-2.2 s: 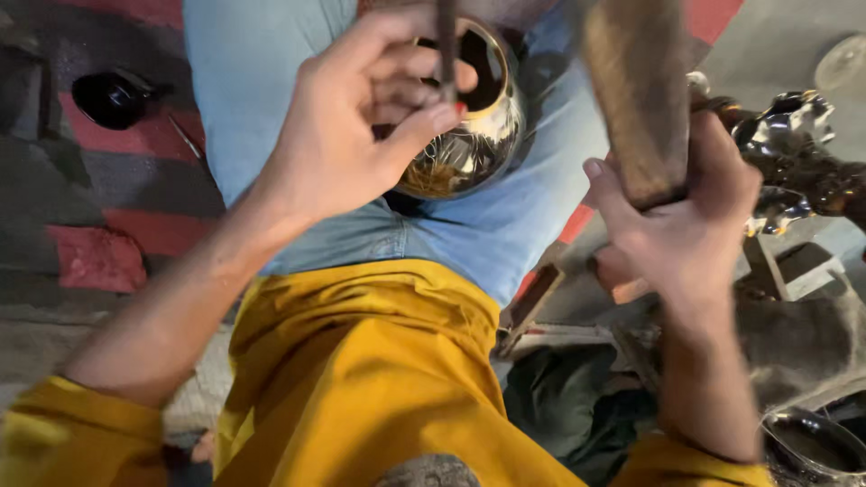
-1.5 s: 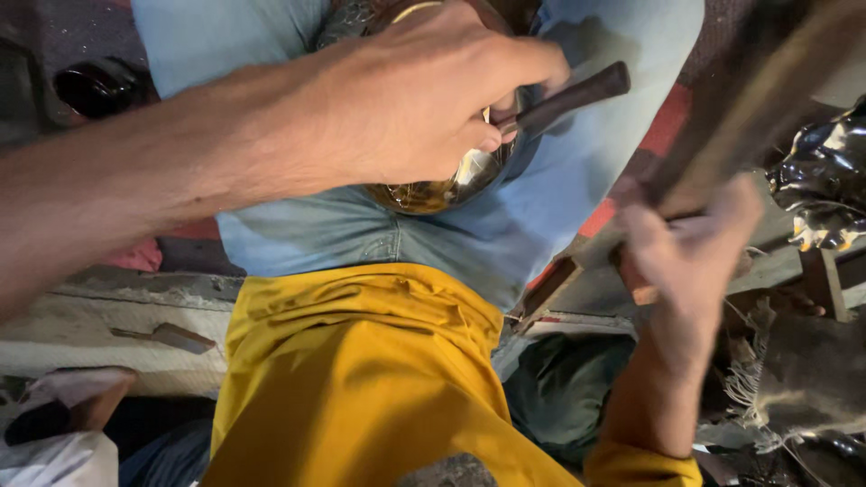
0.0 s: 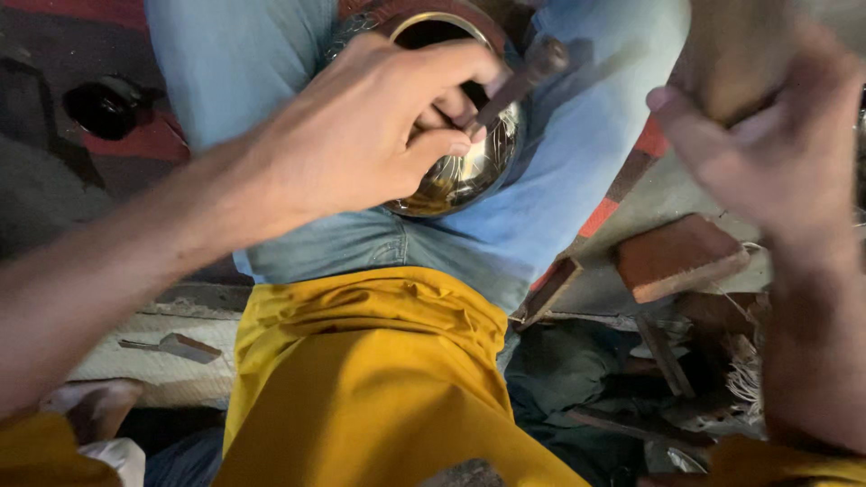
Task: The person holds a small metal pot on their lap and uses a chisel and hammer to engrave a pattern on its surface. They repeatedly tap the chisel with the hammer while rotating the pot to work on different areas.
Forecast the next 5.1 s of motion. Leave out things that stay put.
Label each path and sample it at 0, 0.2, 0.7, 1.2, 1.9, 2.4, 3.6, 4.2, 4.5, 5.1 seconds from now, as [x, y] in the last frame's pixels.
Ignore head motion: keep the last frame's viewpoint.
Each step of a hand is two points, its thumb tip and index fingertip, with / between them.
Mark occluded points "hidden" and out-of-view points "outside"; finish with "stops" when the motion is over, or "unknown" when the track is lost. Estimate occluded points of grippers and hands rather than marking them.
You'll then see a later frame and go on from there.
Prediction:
small engraving chisel: [511, 91] [456, 81] [506, 104] [539, 132] [531, 188] [512, 125] [494, 111] [527, 142] [523, 195] [509, 183]
wooden mallet stick: [733, 57] [744, 36] [722, 78] [654, 125] [710, 249] [639, 114] [756, 89] [717, 185] [618, 234] [633, 222]
left hand: [475, 132]/[502, 86] [440, 149]/[440, 101] [470, 156]/[500, 100] [474, 156]/[516, 122] [480, 170]/[520, 154] [451, 154]/[496, 111] [445, 160]/[477, 98] [460, 166]/[501, 135] [457, 180]/[507, 172] [454, 187]/[497, 162]
right hand: [666, 113]/[702, 92] [653, 98]/[686, 71] [633, 128]/[652, 106] [632, 182]/[656, 166] [572, 237]/[588, 252] [628, 168]/[654, 181] [625, 147]/[629, 130] [623, 202]/[642, 180] [573, 246]/[600, 238] [579, 237]/[601, 228]

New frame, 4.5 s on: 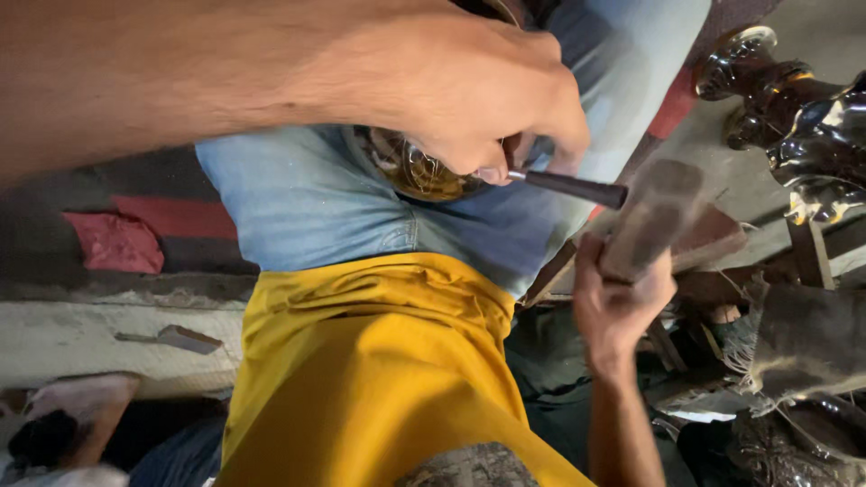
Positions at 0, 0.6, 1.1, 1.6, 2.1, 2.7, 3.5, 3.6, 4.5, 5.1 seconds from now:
engraved round metal pot: [440, 115] [440, 115] [440, 115] [440, 115] [440, 115] [440, 115] [433, 106] [434, 105] [444, 96] [444, 96]
small engraving chisel: [566, 185] [553, 174] [518, 130] [501, 158] [488, 181] [479, 202] hidden hidden [471, 51] [492, 65]
wooden mallet stick: [647, 223] [666, 211] [732, 105] [748, 135] [633, 143] [595, 172] [357, 89] [398, 80] [732, 60] [692, 14]
left hand: [497, 170]/[549, 163] [494, 178]/[540, 152] [465, 176]/[493, 129] [455, 193]/[482, 146] [455, 215]/[472, 171] [448, 230]/[473, 186] [345, 1]/outside outside [448, 113]/[463, 32] [450, 120]/[487, 55]
right hand: [601, 236]/[628, 227] [609, 227]/[632, 218] [696, 169]/[726, 152] [665, 186]/[699, 178] [650, 208]/[686, 184] [654, 234]/[682, 221] [407, 172]/[456, 144] [404, 153]/[452, 115] [619, 124]/[646, 108] [646, 103]/[662, 108]

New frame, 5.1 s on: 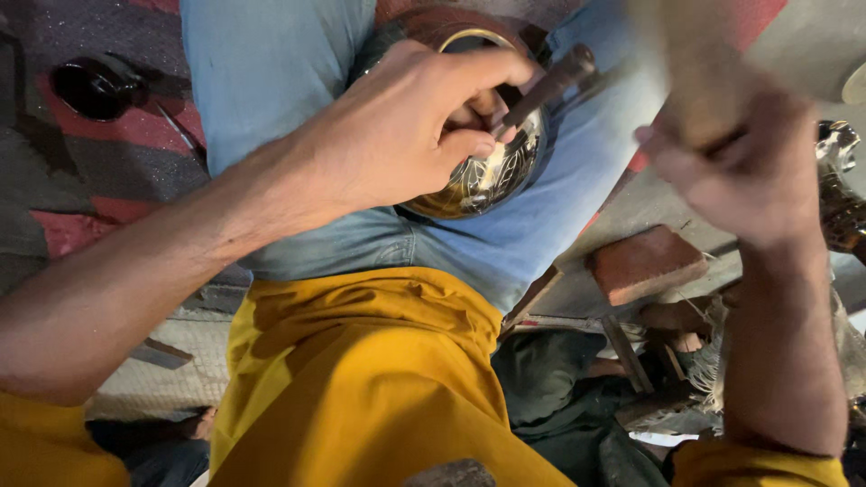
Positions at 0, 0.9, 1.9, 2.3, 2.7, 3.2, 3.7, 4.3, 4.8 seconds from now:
small engraving chisel: [539, 95] [531, 127] [499, 247] [522, 122] [507, 130] [451, 118] [469, 144] [493, 174] [489, 235]
wooden mallet stick: [697, 68] [767, 102] [644, 347] [662, 271] [739, 105] [725, 82] [602, 103] [637, 169] [714, 299]
left hand: [492, 140]/[536, 86] [484, 168]/[522, 112] [495, 200]/[552, 204] [465, 162]/[522, 118] [455, 161]/[499, 114] [435, 166]/[444, 115] [440, 183]/[461, 134] [438, 194]/[486, 154] [451, 213]/[499, 206]
right hand: [655, 138]/[667, 143] [662, 174]/[685, 185] [570, 280]/[592, 289] [554, 257]/[571, 251] [646, 188]/[656, 151] [647, 126]/[708, 100] [633, 172]/[673, 172] [632, 234]/[679, 252] [563, 270]/[584, 275]

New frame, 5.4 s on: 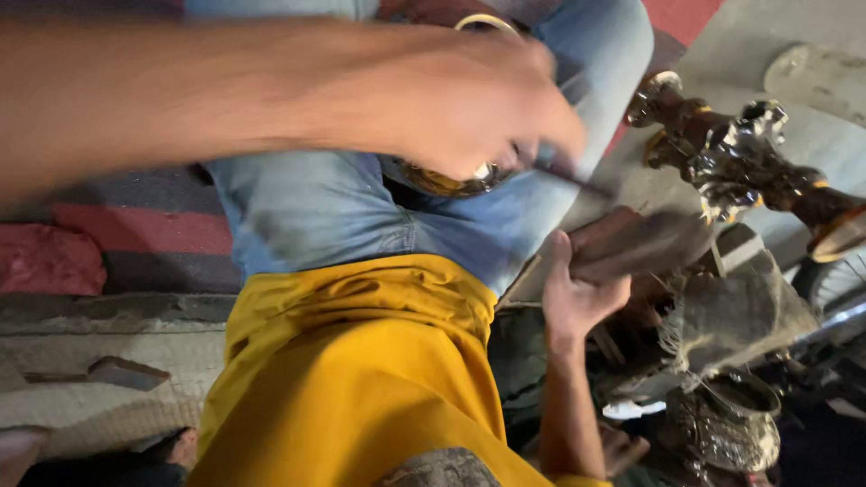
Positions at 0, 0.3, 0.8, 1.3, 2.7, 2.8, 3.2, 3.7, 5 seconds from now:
small engraving chisel: [566, 177] [510, 85] [513, 104] [477, 89] [514, 168] [510, 122] [513, 131] [484, 134] [450, 182]
wooden mallet stick: [639, 246] [735, 165] [624, 73] [645, 22] [676, 217] [714, 208] [725, 161] [733, 75] [567, 156]
left hand: [518, 169]/[572, 160] [477, 132]/[507, 74] [477, 134]/[510, 88] [454, 140]/[466, 97] [463, 179]/[510, 153] [462, 152]/[510, 109] [463, 156]/[510, 116] [442, 155]/[478, 116] [423, 199]/[456, 165]
right hand: [566, 234]/[591, 235] [628, 187]/[652, 170] [639, 122]/[654, 137] [674, 99]/[710, 79] [586, 217]/[594, 225] [592, 215]/[607, 218] [646, 183]/[663, 160] [640, 135]/[663, 114] [615, 179]/[639, 176]

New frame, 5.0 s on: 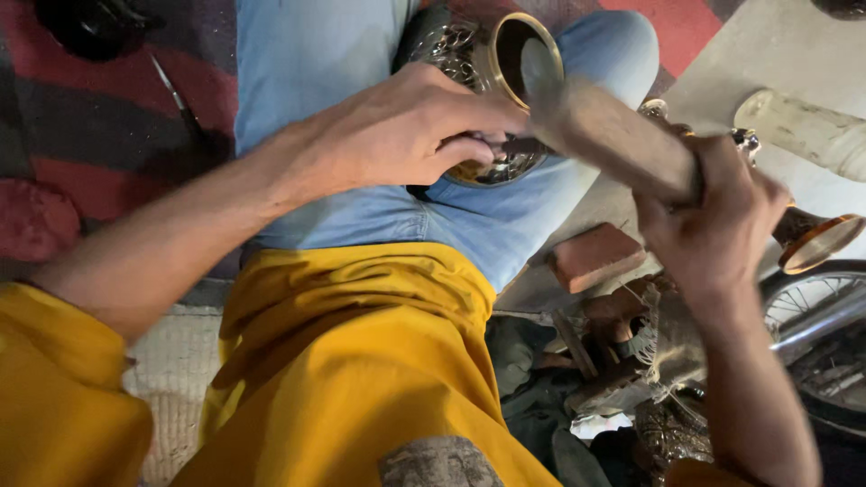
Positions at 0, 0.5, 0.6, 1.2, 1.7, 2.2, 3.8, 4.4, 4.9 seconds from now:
small engraving chisel: [521, 145] [534, 183] [538, 175] [529, 114] [500, 117] [452, 116] [421, 56] outside outside
wooden mallet stick: [616, 138] [648, 243] [625, 196] [754, 158] [740, 72] [554, 73] [620, 52] [558, 36] [531, 34]
left hand: [490, 160]/[529, 128] [488, 173]/[534, 167] [492, 173]/[542, 168] [481, 142]/[525, 98] [465, 140]/[496, 96] [451, 145]/[447, 104] [457, 100]/[440, 59] outside [500, 8]/outside
right hand: [661, 160]/[685, 158] [607, 212]/[632, 209] [593, 215]/[617, 208] [676, 158]/[685, 157] [657, 136]/[666, 135] [635, 106]/[653, 67] [605, 122]/[644, 101] [536, 89]/[580, 45] [530, 98]/[584, 55]

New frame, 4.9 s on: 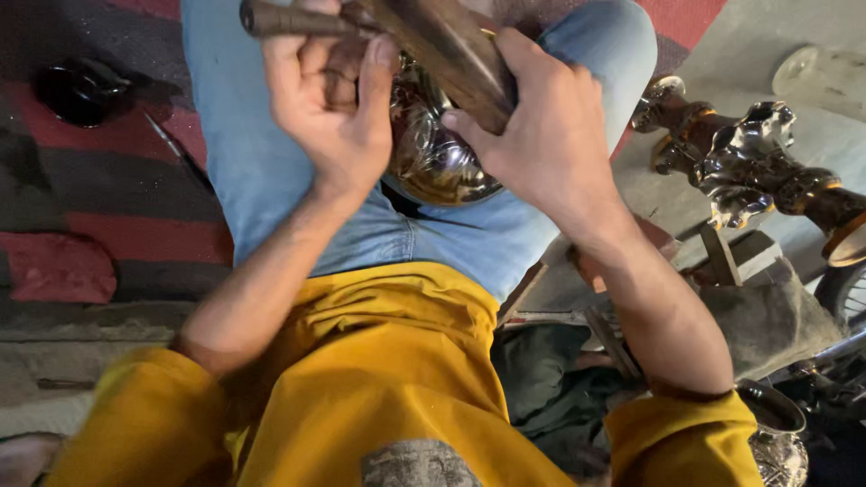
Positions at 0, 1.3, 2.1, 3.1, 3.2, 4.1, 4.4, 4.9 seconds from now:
small engraving chisel: [304, 22] [565, 47] [570, 96] [564, 183] [593, 113] [516, 68] [487, 74] [539, 94]
wooden mallet stick: [440, 57] [664, 44] [669, 83] [670, 241] [728, 252] [716, 33] [647, 37] [714, 77]
left hand: [392, 40]/outside [531, 96]/[561, 42] [514, 127]/[557, 90] [560, 128]/[621, 115] [538, 119]/[596, 93] [480, 119]/[502, 65] [483, 118]/[493, 71] [492, 131]/[522, 85]
right hand: [455, 122]/[501, 71] [674, 89]/[679, 70] [664, 127]/[678, 122] [575, 216]/[594, 224] [599, 217]/[630, 208] [646, 105]/[673, 71] [658, 80]/[666, 75] [669, 140]/[702, 122]

